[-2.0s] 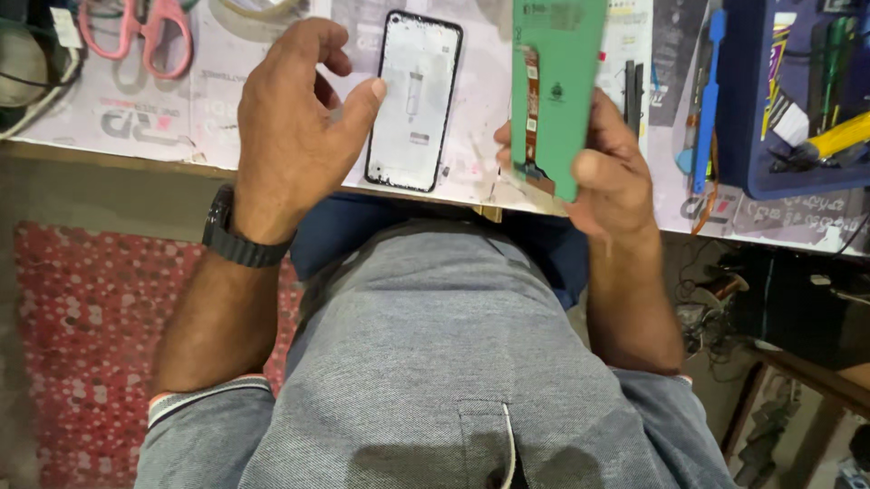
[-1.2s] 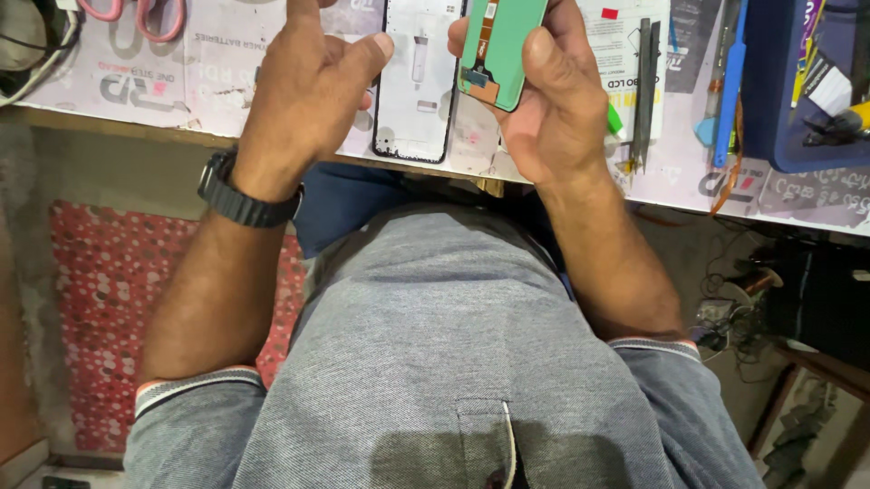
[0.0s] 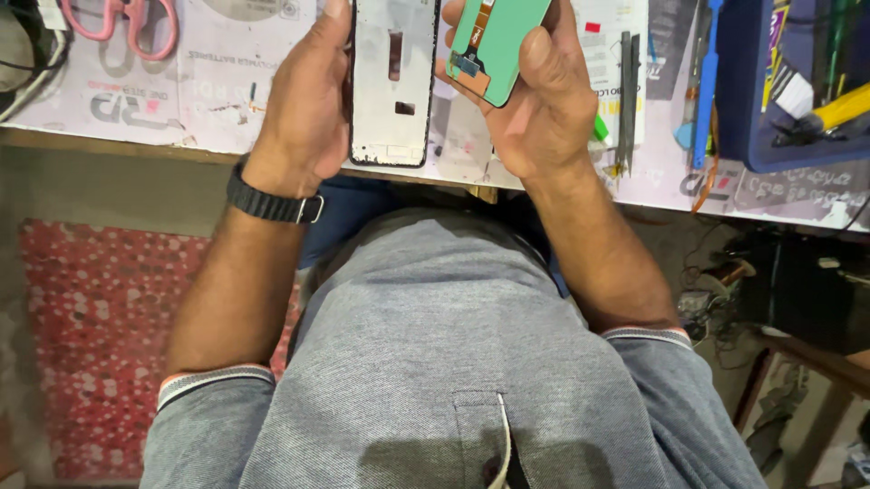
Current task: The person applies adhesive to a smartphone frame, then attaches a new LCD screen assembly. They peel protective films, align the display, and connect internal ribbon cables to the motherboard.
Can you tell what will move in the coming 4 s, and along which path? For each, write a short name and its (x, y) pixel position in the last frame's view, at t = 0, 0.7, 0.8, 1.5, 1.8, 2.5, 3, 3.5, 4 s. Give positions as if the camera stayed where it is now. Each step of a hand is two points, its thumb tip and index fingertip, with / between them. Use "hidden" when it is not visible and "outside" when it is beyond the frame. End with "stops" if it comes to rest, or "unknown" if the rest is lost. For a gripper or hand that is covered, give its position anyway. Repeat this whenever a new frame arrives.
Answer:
black-rimmed smartphone frame: (393, 77) (395, 69) (395, 71) (385, 63) (388, 74) (395, 78) (401, 75) (404, 74) (431, 82)
LCD screen with green backing: (498, 41) outside outside (525, 66) (535, 74) (524, 81) (514, 86) (516, 88) (507, 72)
left hand: outside/(407, 4) (330, 21)/(429, 13) (329, 22)/(429, 10) (337, 81)/(385, 1) (341, 100)/(398, 5) (377, 135)/(406, 6) (387, 132)/(402, 3) (397, 138)/(405, 5) (430, 150)/(426, 29)
right hand: (539, 45)/outside (654, 86)/(596, 5) (651, 104)/(581, 24) (528, 197)/(571, 58) (530, 200)/(579, 62) (531, 200)/(589, 68) (526, 208)/(588, 70) (525, 206)/(591, 66) (522, 196)/(586, 53)

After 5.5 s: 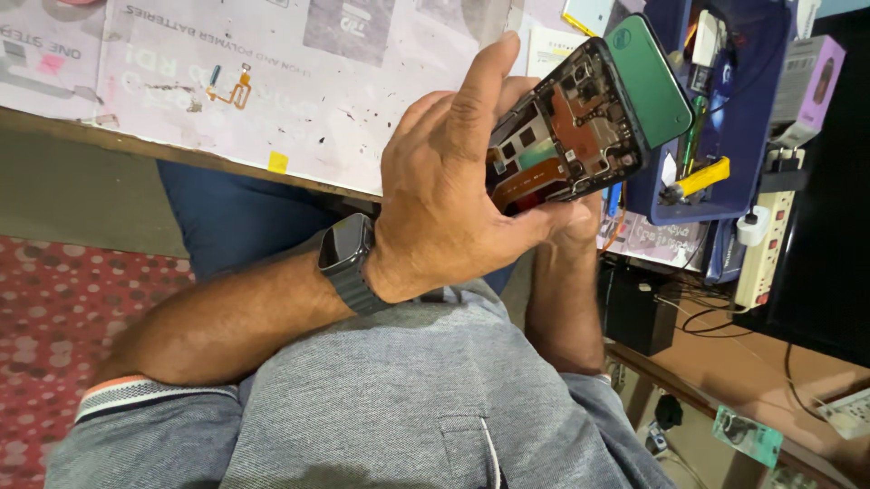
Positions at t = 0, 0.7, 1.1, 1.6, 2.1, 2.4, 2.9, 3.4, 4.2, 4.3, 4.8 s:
black-rimmed smartphone frame: (560, 133) (521, 127) (474, 128) (441, 86) (438, 87) (436, 92) hidden hidden hidden hidden hidden
LCD screen with green backing: (644, 84) (561, 142) (522, 134) (502, 118) (492, 122) (488, 126) (486, 123) (486, 125) (488, 127) stops
left hand: (572, 209)/(503, 39) (524, 226)/(508, 50) (475, 205)/(475, 71) (466, 194)/(452, 41) (466, 206)/(467, 37) (468, 206)/(472, 46) (466, 208)/(481, 46) (467, 208)/(480, 53) (472, 209)/(483, 58) stops
right hand: (568, 208)/(554, 90) (526, 234)/(589, 121) (512, 230)/(589, 116) (490, 222)/(593, 113) (479, 224)/(579, 118) (476, 226)/(576, 117) (476, 227)/(571, 121) (475, 227)/(571, 122) (479, 228)/(553, 128) (480, 229)/(541, 143) (480, 239)/(526, 161)

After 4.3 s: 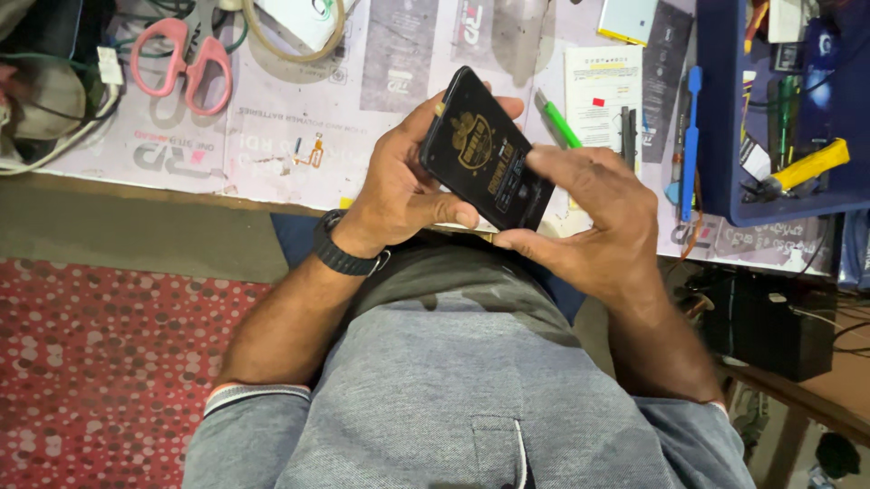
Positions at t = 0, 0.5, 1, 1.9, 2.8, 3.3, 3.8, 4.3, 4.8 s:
LCD screen with green backing: (485, 152) (485, 155) (483, 146) (474, 150) (484, 163) (470, 151) (474, 155) (487, 170) (494, 176)
left hand: (473, 223)/(477, 92) (473, 226)/(478, 92) (472, 211)/(465, 73) (441, 186)/(477, 103) (442, 190)/(495, 97) (459, 142)/(452, 104) (461, 152)/(457, 114) (469, 171)/(463, 139) (476, 179)/(473, 142)
right hand: (497, 242)/(538, 155) (499, 251)/(526, 174) (496, 247)/(524, 167) (570, 201)/(546, 154) (544, 216)/(520, 205) (508, 215)/(515, 214) (509, 199)/(527, 200) (512, 182)/(528, 172) (508, 162)/(526, 157)

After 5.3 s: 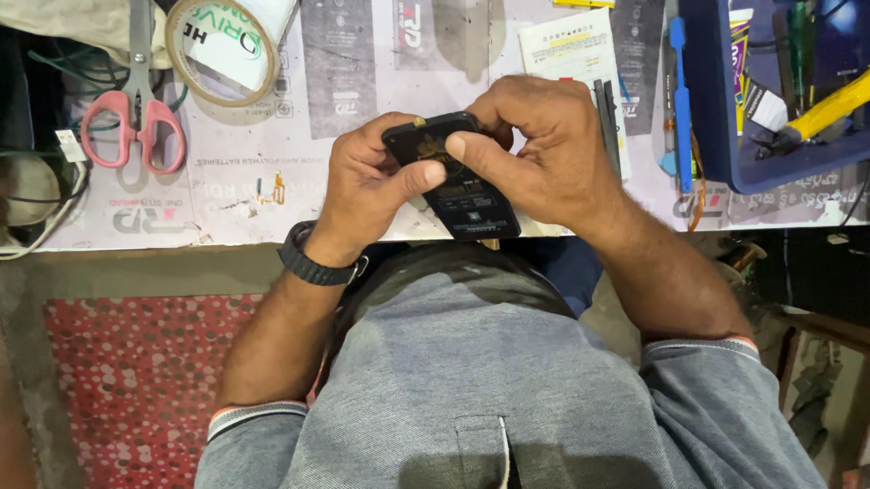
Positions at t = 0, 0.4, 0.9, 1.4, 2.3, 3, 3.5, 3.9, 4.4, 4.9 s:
LCD screen with green backing: (455, 179) (453, 176) (449, 179) (454, 174) (451, 175) (445, 175) (455, 176) (441, 156) (420, 154) (420, 146)
left hand: (437, 171)/(436, 140) (436, 162)/(440, 135) (438, 159)/(441, 140) (437, 145)/(440, 130) (433, 138)/(434, 136) (423, 134)/(417, 136) (427, 125)/(425, 130) (412, 107)/(412, 115) (368, 94)/(364, 122) (345, 83)/(350, 116)
right hand: (458, 141)/(475, 136) (460, 132)/(468, 130) (460, 118)/(463, 122) (483, 109)/(478, 107) (481, 113)/(479, 113) (449, 119)/(460, 124) (450, 119)/(460, 120) (449, 113)/(456, 120) (449, 153)/(446, 148) (466, 156)/(464, 145)

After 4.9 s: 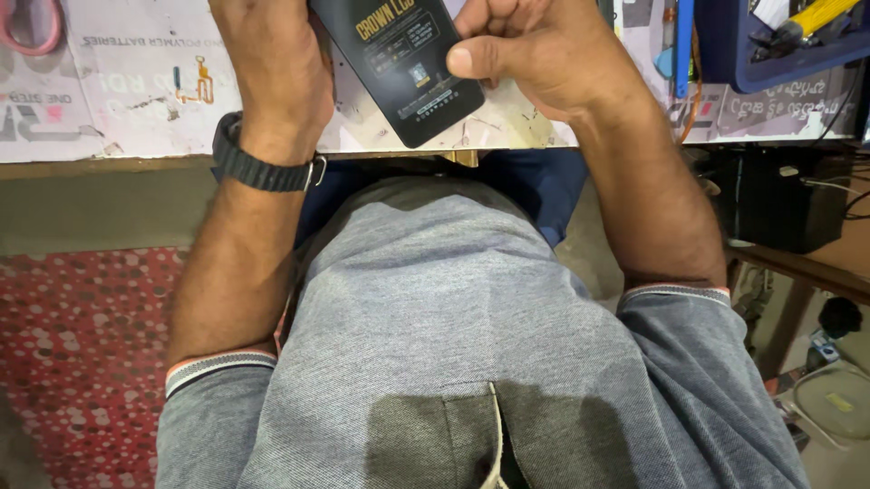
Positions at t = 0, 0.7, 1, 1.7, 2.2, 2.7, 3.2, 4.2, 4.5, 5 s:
black-rimmed smartphone frame: hidden hidden hidden hidden hidden hidden (400, 44) (389, 78) (391, 82) (393, 87)
LCD screen with green backing: (397, 48) (415, 30) (419, 29) (438, 26) (442, 26) outside (400, 39) (391, 83) stops
left hand: outside/(304, 5) (395, 20)/(357, 25) (397, 15)/(349, 34) (415, 9)/(375, 27) (433, 46)/(413, 12) (436, 85)/(414, 39) (350, 107)/(340, 73) (341, 121)/(327, 103) (345, 123)/(328, 107) (354, 121)/(333, 107)
right hand: (455, 59)/(452, 47) (464, 65)/(471, 15) (464, 71)/(475, 18) (426, 99)/outside (454, 74)/outside (475, 13)/outside (444, 54)/outside (435, 75)/(439, 45) (436, 85)/(442, 49) (417, 103)/(414, 65)

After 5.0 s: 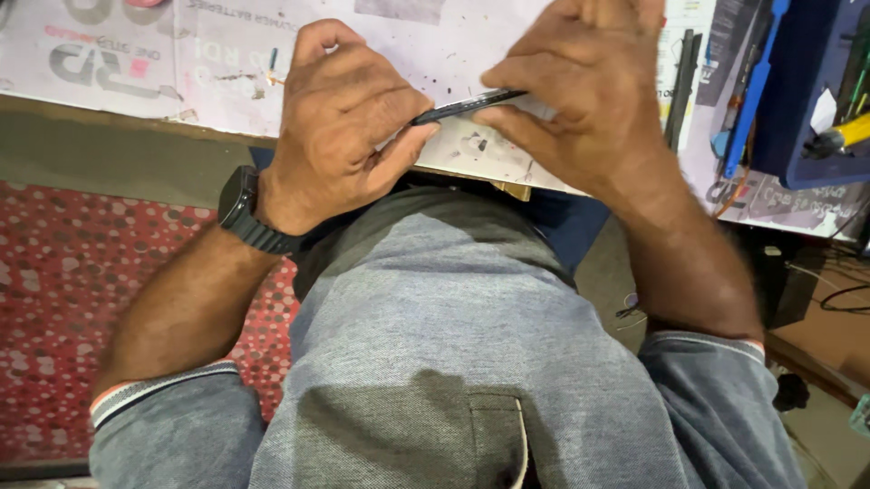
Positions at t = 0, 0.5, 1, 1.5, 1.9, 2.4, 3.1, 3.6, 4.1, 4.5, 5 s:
black-rimmed smartphone frame: (476, 103) (463, 111) (450, 114) (483, 102) (473, 103) (496, 91) (517, 71) (521, 64) hidden hidden hidden
LCD screen with green backing: (476, 105) (463, 112) (450, 117) (483, 103) (473, 106) (497, 94) (517, 74) (524, 75) (514, 55) (496, 23) (484, 5)
left hand: (429, 127)/(416, 110) (437, 126)/(425, 107) (437, 125)/(425, 109) (434, 125)/(428, 110) (435, 123)/(428, 108) (430, 124)/(422, 109) (490, 86)/(487, 73) (500, 94)/(490, 71) (494, 53)/(478, 34) outside outside
right hand: (492, 122)/(502, 87) (476, 125)/(485, 99) (474, 126)/(485, 97) (526, 107)/(534, 80) (521, 101)/(530, 80) (568, 79)/(583, 52) (554, 81)/(569, 57) (559, 71)/(582, 14) (576, 16)/outside (535, 69)/outside (529, 99)/(556, 90)

